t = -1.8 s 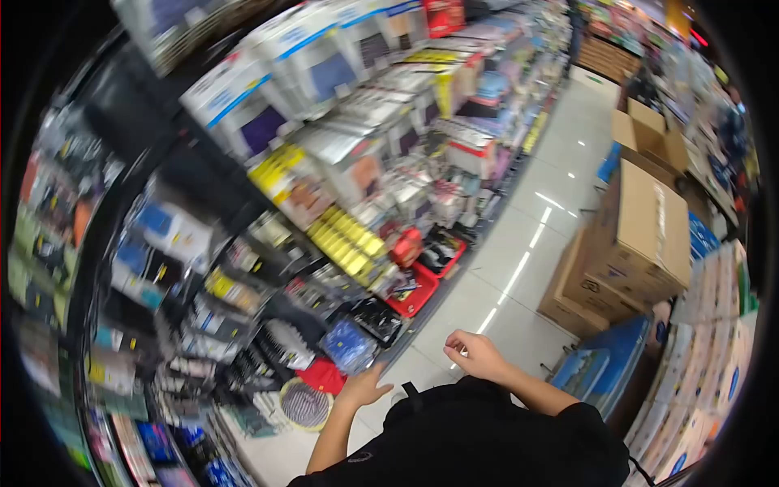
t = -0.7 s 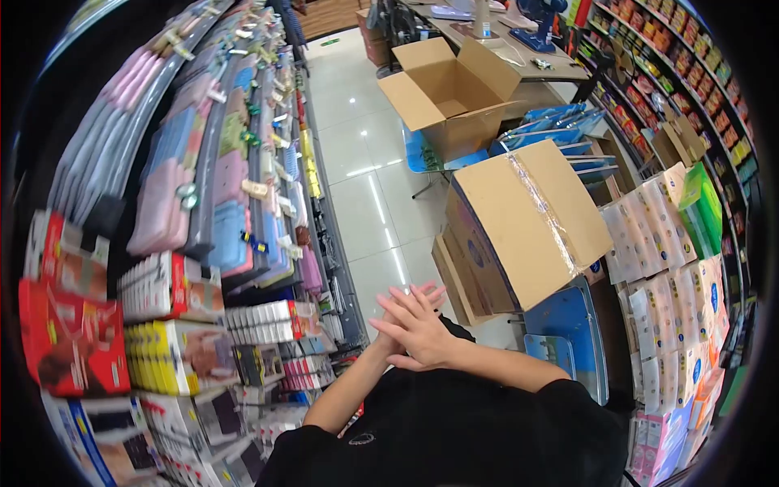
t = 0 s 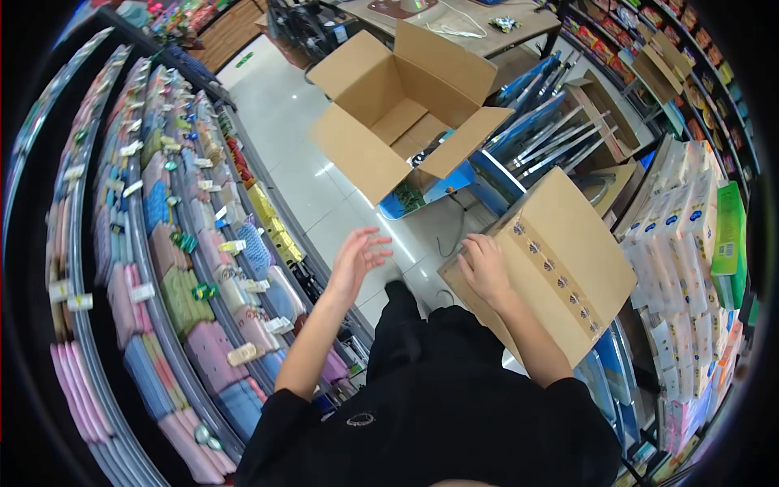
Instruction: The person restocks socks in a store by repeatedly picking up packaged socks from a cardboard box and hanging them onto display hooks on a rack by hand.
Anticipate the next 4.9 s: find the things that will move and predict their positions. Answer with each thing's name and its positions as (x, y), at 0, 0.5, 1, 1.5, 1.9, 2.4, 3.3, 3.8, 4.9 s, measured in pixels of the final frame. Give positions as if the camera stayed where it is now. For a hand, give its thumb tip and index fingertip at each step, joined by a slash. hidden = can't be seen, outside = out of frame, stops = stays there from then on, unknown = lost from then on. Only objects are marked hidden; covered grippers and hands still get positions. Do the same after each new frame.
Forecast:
black sock pack with large teal-and-white label: (431, 149) (433, 141) (439, 148) (434, 132) (426, 97) (420, 323) outside outside hidden
left hand: (363, 233)/(377, 229) (425, 139)/(419, 136) (434, 151)/(427, 143) (430, 138)/(430, 131) (405, 115)/(407, 100) (394, 340)/(382, 315) outside outside unknown
right hand: (463, 259)/(466, 243) (459, 230)/(465, 221) (466, 230)/(467, 223) (465, 228)/(467, 222) (462, 231)/(465, 228) (477, 271)/(470, 243) outside outside outside

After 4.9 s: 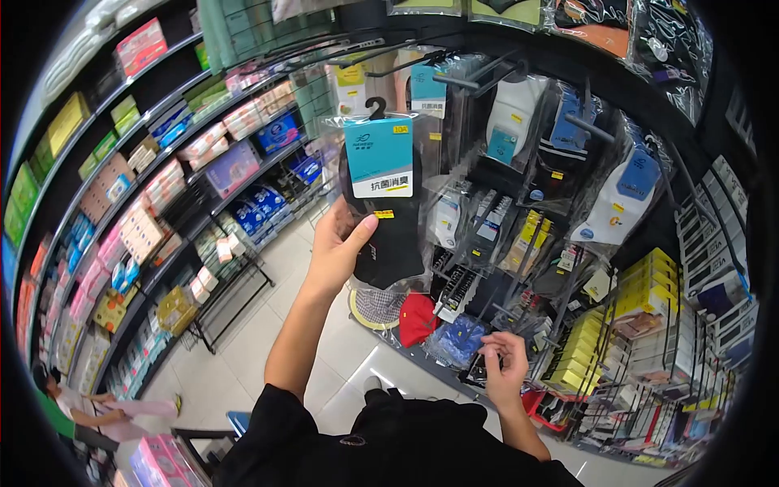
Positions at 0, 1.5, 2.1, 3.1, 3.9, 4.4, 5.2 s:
black sock pack with large teal-and-white label: (383, 202) (369, 160) (393, 151) (377, 145) (348, 161) (364, 156) (366, 155)
left hand: (376, 219)/(370, 187) (358, 177)/(365, 146) (384, 160)/(387, 136) (370, 154)/(374, 144) (340, 169)/(337, 153) (356, 162)/(356, 145) (357, 161)/(359, 141)
right hand: (486, 349)/(494, 336) (447, 332)/(450, 327) (449, 336)/(452, 331) (456, 339)/(458, 335) (449, 336)/(450, 333) (457, 341)/(457, 337) (457, 340)/(458, 338)

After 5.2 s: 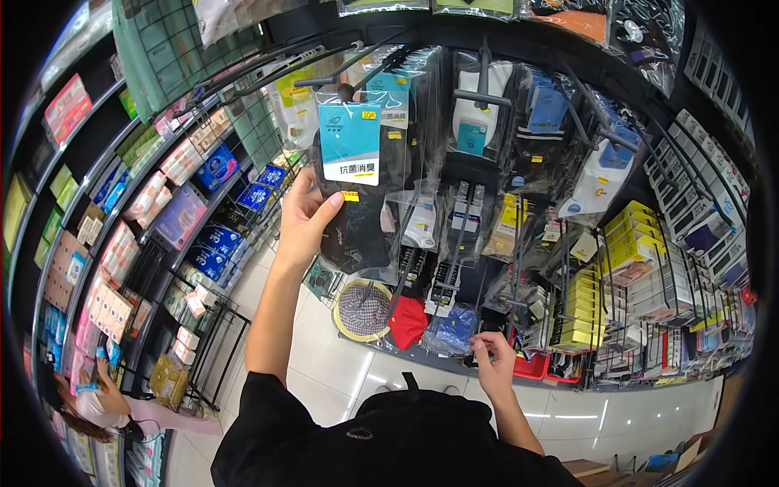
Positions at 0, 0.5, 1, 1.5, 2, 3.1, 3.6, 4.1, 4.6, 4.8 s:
black sock pack with large teal-and-white label: (352, 186) (372, 160) (391, 136) (442, 145) stops
left hand: (340, 194)/(333, 169) (360, 163)/(353, 149) (382, 148)/(374, 142) (447, 317)/(452, 311) (548, 386)/(553, 405) (652, 455)/(654, 454) (693, 429)/(692, 430) unknown
right hand: (477, 342)/(476, 339) (478, 341)/(477, 339) (496, 344)/(495, 341) (518, 372)/(523, 364) (506, 434)/(537, 405) (663, 461)/(664, 461) unknown

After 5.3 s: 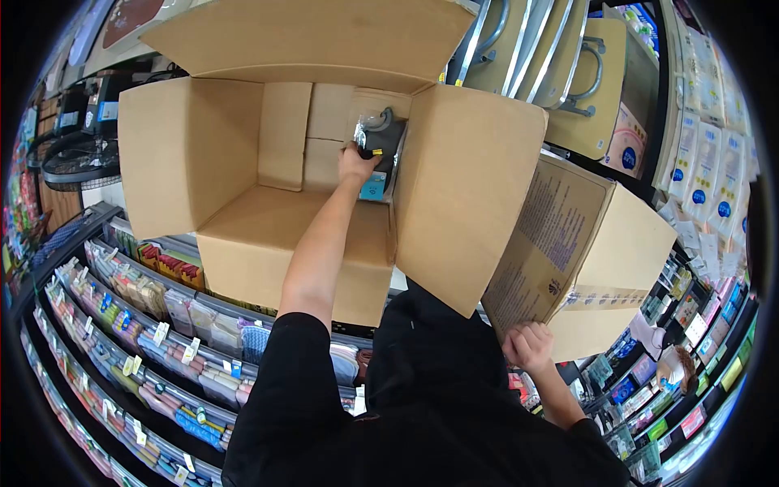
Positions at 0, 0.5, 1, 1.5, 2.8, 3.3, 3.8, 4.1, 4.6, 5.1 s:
black sock pack with small teal label: (377, 157) (380, 165) (334, 447) outside (600, 448) (629, 423) (623, 426) (623, 440) (627, 450) (636, 457)
black sock pack with small teal label: hidden hidden hidden outside hidden hidden (626, 409) (623, 416) (624, 416) (631, 410)
left hand: (380, 158)/(356, 144) (381, 163)/(359, 146) (348, 411)/(284, 363) outside/(428, 479) (598, 434)/(590, 432) (628, 413)/(626, 410) (625, 411)/(624, 409) (622, 418)/(622, 416) (621, 417)/(620, 417) (630, 410)/(627, 412)
right hand: (511, 334)/(514, 333) (511, 334)/(512, 336) (503, 349)/(507, 352) (499, 360)/(503, 353) (599, 440)/(590, 448) (624, 417)/(621, 419) (620, 424)/(618, 426) (618, 433)/(615, 434) (621, 443)/(618, 446) (625, 454)/(622, 456)

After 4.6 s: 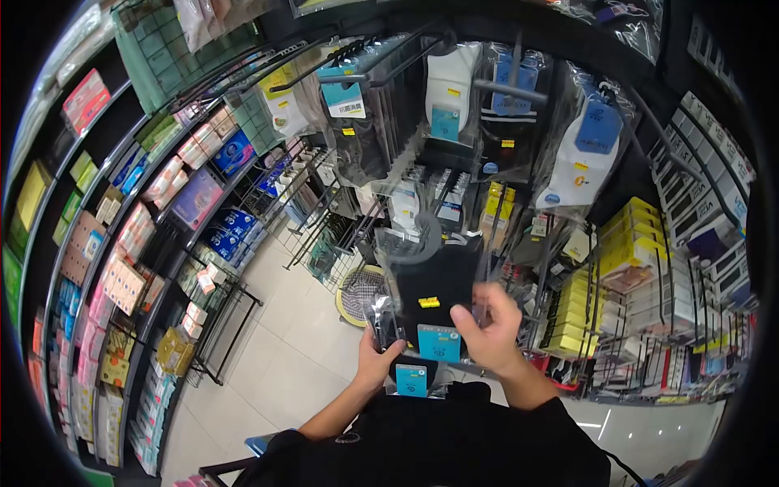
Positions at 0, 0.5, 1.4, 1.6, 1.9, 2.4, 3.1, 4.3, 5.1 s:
black sock pack with small teal label: (433, 292) (302, 190) (347, 145) (395, 108) (366, 91) (366, 91) (366, 91) hidden hidden
black sock pack with small teal label: (397, 349) (356, 349) (344, 339) (342, 339) (331, 333) (327, 296) (371, 193) (414, 106) (414, 106)
black sock pack with small teal label: hidden hidden hidden hidden hidden (314, 289) (343, 329) (329, 307) (381, 184)
left hand: (403, 343)/(389, 320) (354, 345)/(347, 316) (340, 334)/(337, 308) (338, 334)/(336, 308) (325, 327)/(318, 298) (314, 302)/(317, 269) (330, 320)/(329, 300) (325, 311)/(315, 285) (330, 316)/(325, 296)
right hand: (450, 310)/(463, 294) (399, 216)/(419, 202) (427, 140)/(439, 143) (442, 102)/(460, 105) (417, 132)/(448, 110) (340, 305)/(361, 294) (399, 189)/(420, 187) (330, 314)/(354, 296) (416, 182)/(438, 174)

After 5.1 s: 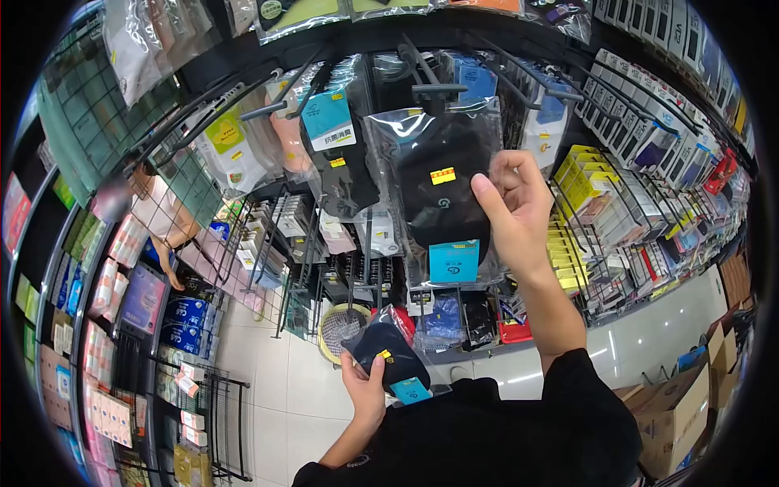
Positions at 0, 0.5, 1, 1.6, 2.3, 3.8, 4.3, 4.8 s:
black sock pack with small teal label: (443, 192) (429, 152) (415, 127) (415, 127) (415, 127) (415, 127) hidden hidden
dark navy sock pack with small teal label: (391, 359) (387, 363) (385, 363) (412, 329) (442, 197) (436, 184) (415, 157) (407, 123)
left hand: (380, 356)/(362, 341) (378, 363)/(359, 352) (378, 364)/(358, 354) (404, 357)/(371, 330) (401, 379)/(396, 369) unknown
right hand: (476, 181)/(492, 169) (452, 140)/(467, 134) (443, 166)/(462, 149) (431, 336)/(444, 325) (464, 203)/(481, 214) (430, 222)/(430, 178) (408, 191)/(405, 149) (397, 144)/(397, 106)

